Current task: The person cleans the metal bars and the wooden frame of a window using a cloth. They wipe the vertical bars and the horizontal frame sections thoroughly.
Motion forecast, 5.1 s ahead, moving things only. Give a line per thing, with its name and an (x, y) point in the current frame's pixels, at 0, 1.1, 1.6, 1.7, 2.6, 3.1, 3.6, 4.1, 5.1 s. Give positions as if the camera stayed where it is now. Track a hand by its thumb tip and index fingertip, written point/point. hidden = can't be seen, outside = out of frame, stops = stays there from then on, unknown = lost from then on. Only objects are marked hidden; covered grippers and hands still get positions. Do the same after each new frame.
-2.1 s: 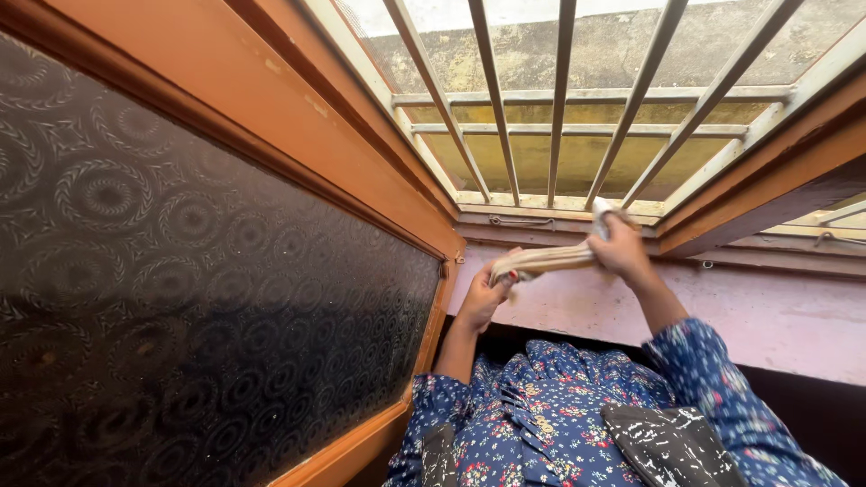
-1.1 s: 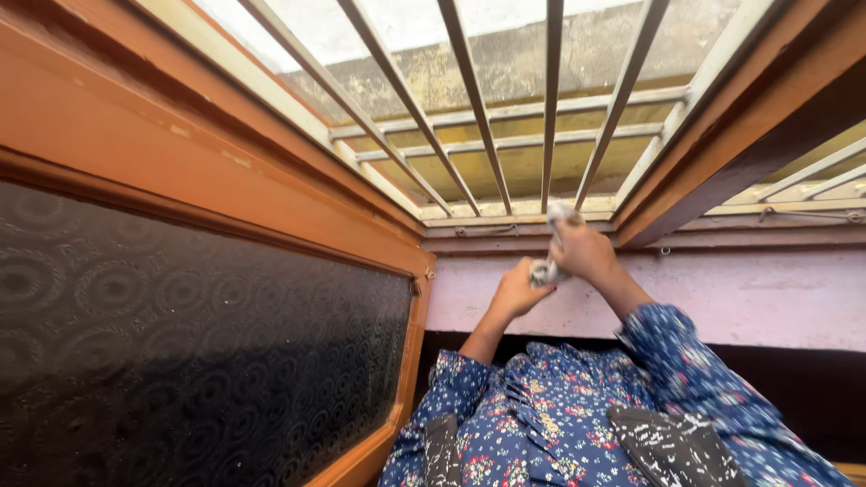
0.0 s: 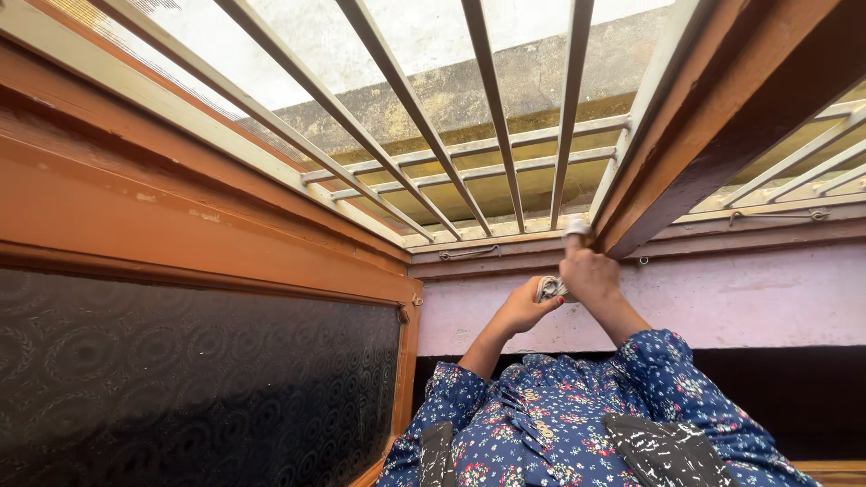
off-white cleaning cloth: (555, 287) (518, 319) (503, 313) (513, 310) (530, 294) (542, 295) (542, 308) (536, 307) (481, 320)
left hand: (562, 299)/(553, 285) (519, 320)/(514, 310) (494, 311)/(495, 306) (502, 307)/(503, 302) (515, 297)/(514, 294) (528, 301)/(529, 296) (529, 333)/(529, 327) (515, 334)/(519, 324) (466, 338)/(467, 325)
right hand: (568, 257)/(577, 241) (526, 275)/(536, 263) (506, 260)/(507, 254) (529, 259)/(531, 256) (554, 250)/(558, 246) (572, 250)/(577, 249) (560, 245)/(566, 237) (555, 250)/(557, 244) (489, 269)/(492, 266)

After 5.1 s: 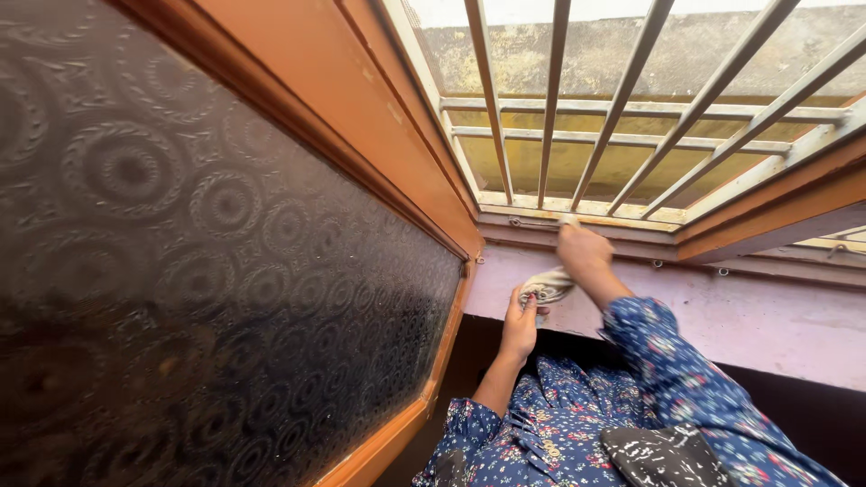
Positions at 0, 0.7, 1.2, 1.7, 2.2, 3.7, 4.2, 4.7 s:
off-white cleaning cloth: (549, 284) (525, 283) (625, 291) (562, 281) (571, 277) (585, 295) (576, 291) (558, 294)
left hand: (533, 297)/(535, 285) (517, 303)/(518, 290) (607, 301)/(611, 289) (550, 295)/(553, 283) (542, 293)/(541, 282) (548, 301)/(546, 304) (542, 298)/(531, 300) (547, 304)/(537, 303)
right hand: (570, 237)/(571, 235) (525, 232)/(526, 229) (663, 244)/(666, 241) (578, 235)/(580, 234) (604, 257)/(576, 250) (620, 290)/(607, 258) (615, 273)/(622, 274) (579, 299)/(595, 317)

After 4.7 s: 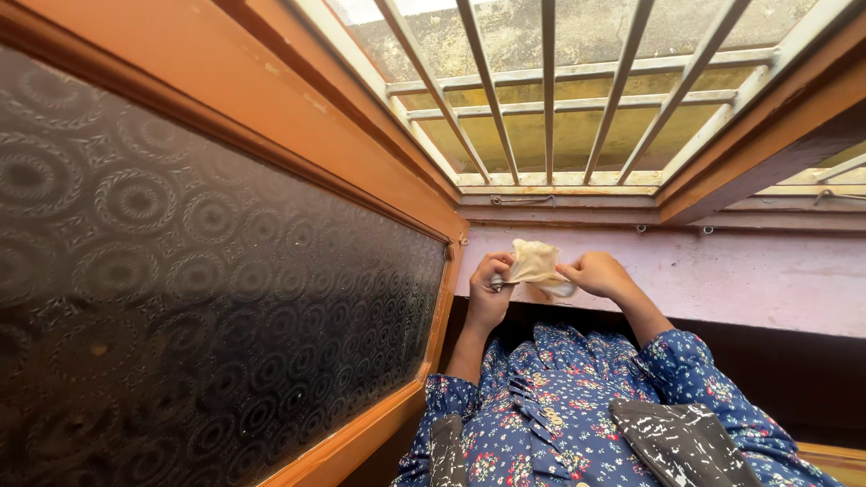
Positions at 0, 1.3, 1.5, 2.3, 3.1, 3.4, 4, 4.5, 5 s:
off-white cleaning cloth: (533, 266) (559, 254) (564, 256) (555, 261) (601, 255) (594, 257) (577, 254) (612, 261) (561, 263)
left hand: (518, 277)/(507, 277) (510, 258)/(509, 269) (550, 267)/(551, 269) (553, 247)/(559, 249) (598, 236)/(606, 248) (592, 237)/(601, 242) (575, 234)/(582, 235) (612, 241)/(617, 241) (559, 240)/(567, 248)
right hand: (557, 270)/(576, 286) (614, 227)/(609, 213) (574, 239)/(593, 210) (556, 222)/(568, 192) (611, 205)/(623, 180) (610, 211)/(630, 191) (581, 220)/(593, 183) (623, 209)/(628, 182) (557, 208)/(550, 180)

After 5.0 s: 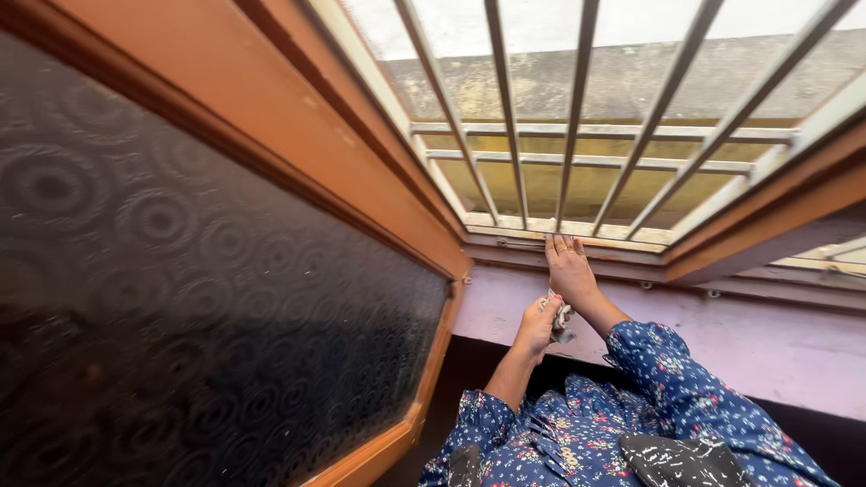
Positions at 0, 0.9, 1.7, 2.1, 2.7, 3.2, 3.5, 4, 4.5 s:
off-white cleaning cloth: (559, 317) (504, 304) (496, 311) (504, 308) (458, 285) (472, 279) (456, 239) (443, 221) (446, 222)
left hand: (558, 294)/(565, 302) (496, 291)/(505, 294) (484, 294)/(491, 297) (495, 296)/(501, 293) (468, 293)/(462, 279) (479, 288)/(467, 271) (480, 276)/(462, 255) (481, 278)/(463, 265) (492, 276)/(482, 269)
right hand: (556, 263)/(551, 235) (472, 255)/(453, 231) (472, 259)/(463, 234) (468, 256)/(450, 238) (451, 246)/(433, 212) (455, 253)/(452, 241) (450, 216)/(437, 194) (448, 239)/(427, 217) (457, 248)/(438, 231)

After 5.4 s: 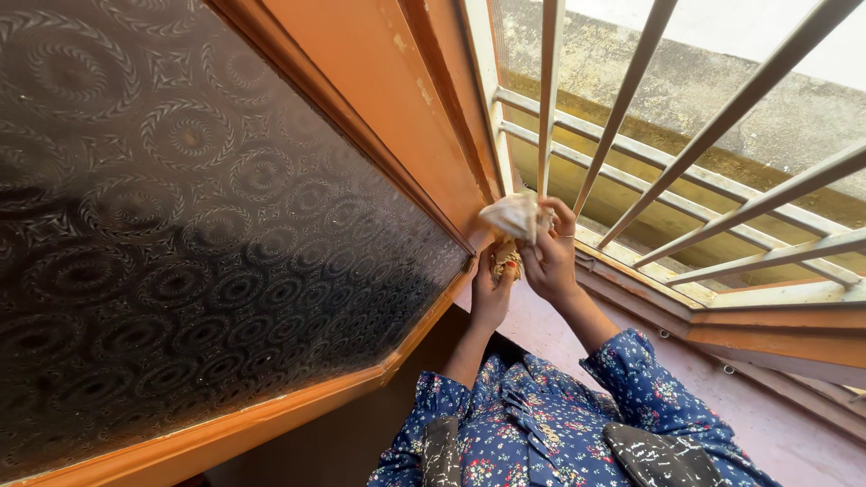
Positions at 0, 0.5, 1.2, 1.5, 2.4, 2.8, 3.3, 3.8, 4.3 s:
off-white cleaning cloth: (513, 223) (517, 266) (526, 275) (529, 282) (530, 300) (518, 306) (509, 300) (516, 314) (515, 305)
left hand: (513, 264)/(505, 244) (527, 284)/(522, 272) (532, 280)/(529, 266) (537, 282)/(537, 276) (537, 297)/(536, 293) (524, 301)/(525, 297) (513, 302)/(514, 290) (521, 310)/(520, 302) (514, 302)/(519, 291)
right hand: (522, 237)/(519, 221) (523, 252)/(518, 242) (506, 216)/(488, 185) (503, 223)/(492, 194) (507, 245)/(510, 211) (513, 247)/(514, 216) (503, 246)/(506, 213) (524, 261)/(533, 229) (538, 259)/(557, 241)

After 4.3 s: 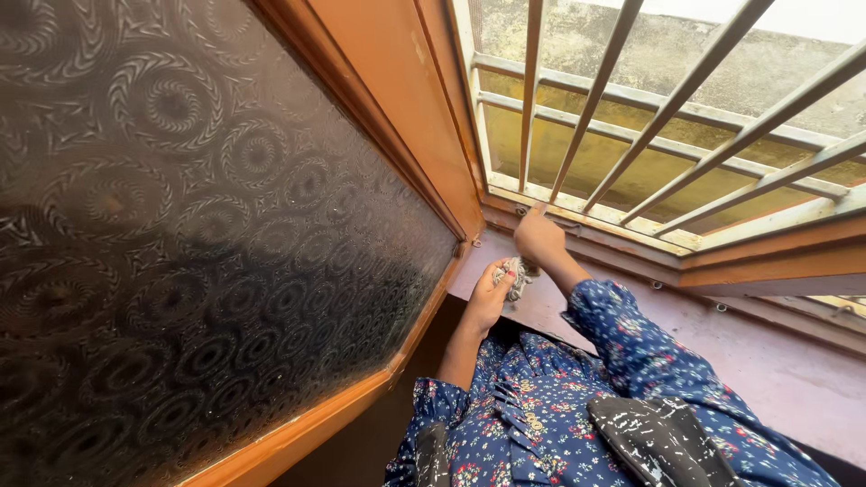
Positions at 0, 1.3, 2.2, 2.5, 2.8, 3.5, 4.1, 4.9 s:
off-white cleaning cloth: (513, 276) (495, 271) (512, 286) (512, 288) (512, 288) (518, 279) (516, 270) (516, 263)
left hand: (512, 272)/(515, 261) (492, 276)/(495, 263) (514, 285)/(516, 270) (516, 282)/(516, 267) (515, 284)/(516, 270) (520, 282)/(519, 268) (519, 274)/(518, 261) (522, 263)/(521, 250)
right hand: (529, 227)/(546, 207) (488, 208)/(504, 188) (512, 241)/(491, 215) (503, 231)/(485, 204) (520, 240)/(511, 206) (505, 221)/(491, 190) (503, 217)/(507, 202) (505, 211)/(491, 198)

